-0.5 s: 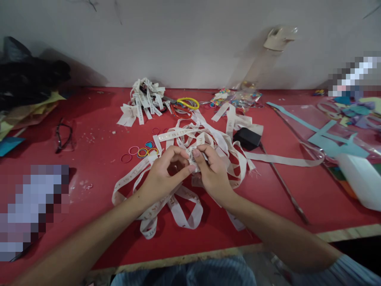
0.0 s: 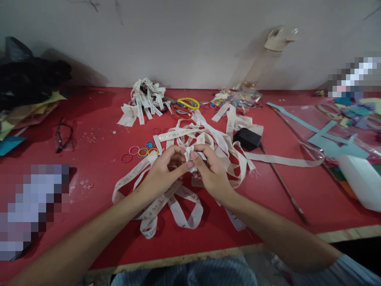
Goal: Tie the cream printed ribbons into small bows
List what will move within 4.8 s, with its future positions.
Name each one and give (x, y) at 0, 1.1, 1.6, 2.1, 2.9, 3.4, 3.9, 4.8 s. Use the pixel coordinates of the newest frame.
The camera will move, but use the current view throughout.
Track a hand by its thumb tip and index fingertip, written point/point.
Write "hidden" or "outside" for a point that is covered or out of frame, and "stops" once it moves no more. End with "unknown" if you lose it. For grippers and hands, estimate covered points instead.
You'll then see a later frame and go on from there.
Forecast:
cream printed ribbon: (190, 156) (184, 151) (183, 151) (181, 152) (184, 156) stops
left hand: (195, 163)/(187, 157) (183, 151)/(176, 156) (183, 151)/(176, 157) (181, 148)/(176, 156) (184, 152)/(181, 158) (186, 155)/(183, 155) (184, 153)/(181, 154) (184, 157)/(187, 150)
right hand: (193, 153)/(190, 153) (186, 159)/(192, 161) (184, 159)/(191, 162) (185, 158)/(189, 160) (190, 153)/(189, 156) (188, 153)/(187, 156) (188, 155)/(185, 157) (194, 148)/(189, 149)

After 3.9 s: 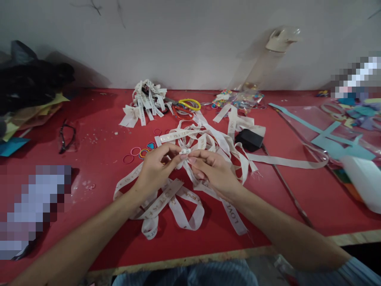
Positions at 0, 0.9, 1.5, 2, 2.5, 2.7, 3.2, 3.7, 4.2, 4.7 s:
cream printed ribbon: (185, 154) (186, 157) (184, 154) (183, 152) (180, 149) (180, 149) (176, 156) (179, 158) (188, 161) (187, 160)
left hand: (185, 155)/(183, 155) (186, 159)/(189, 151) (181, 154)/(183, 153) (182, 151)/(181, 154) (180, 147)/(179, 155) (180, 148)/(179, 156) (171, 153)/(170, 157) (173, 151)/(172, 160) (187, 159)/(185, 160) (183, 160)/(186, 158)
right hand: (190, 157)/(186, 158) (196, 149)/(191, 150) (187, 158)/(185, 159) (187, 148)/(183, 154) (184, 142)/(179, 150) (184, 143)/(181, 152) (180, 145)/(177, 156) (178, 145)/(180, 157) (185, 143)/(183, 150) (187, 141)/(185, 150)

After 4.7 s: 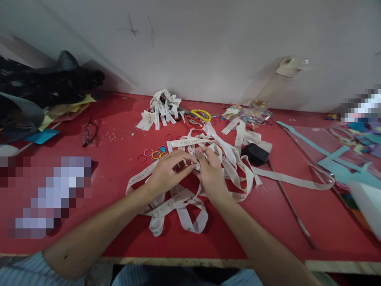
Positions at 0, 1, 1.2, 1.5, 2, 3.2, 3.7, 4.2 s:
left hand: (193, 165)/(196, 164) (191, 170)/(195, 170) (194, 166)/(194, 168) (196, 164)/(193, 167) (189, 156)/(184, 169) (196, 162)/(188, 174) (194, 162)/(185, 171) (199, 165)/(189, 180)

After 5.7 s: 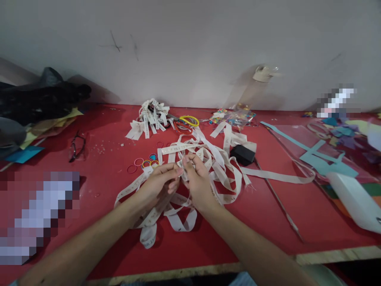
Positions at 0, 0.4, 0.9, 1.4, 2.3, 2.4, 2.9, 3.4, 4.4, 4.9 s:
cream printed ribbon: (183, 170) (182, 168) (174, 166) (181, 166) (181, 169) stops
left hand: (183, 168)/(174, 180) (182, 163)/(177, 177) (171, 161)/(172, 170) (181, 166)/(177, 174) (180, 167)/(175, 179) stops
right hand: (185, 158)/(183, 165) (185, 159)/(182, 164) (175, 167)/(173, 162) (183, 161)/(181, 159) (186, 159)/(181, 157) (186, 159)/(182, 156) (184, 160)/(182, 156) (185, 159)/(182, 156) stops

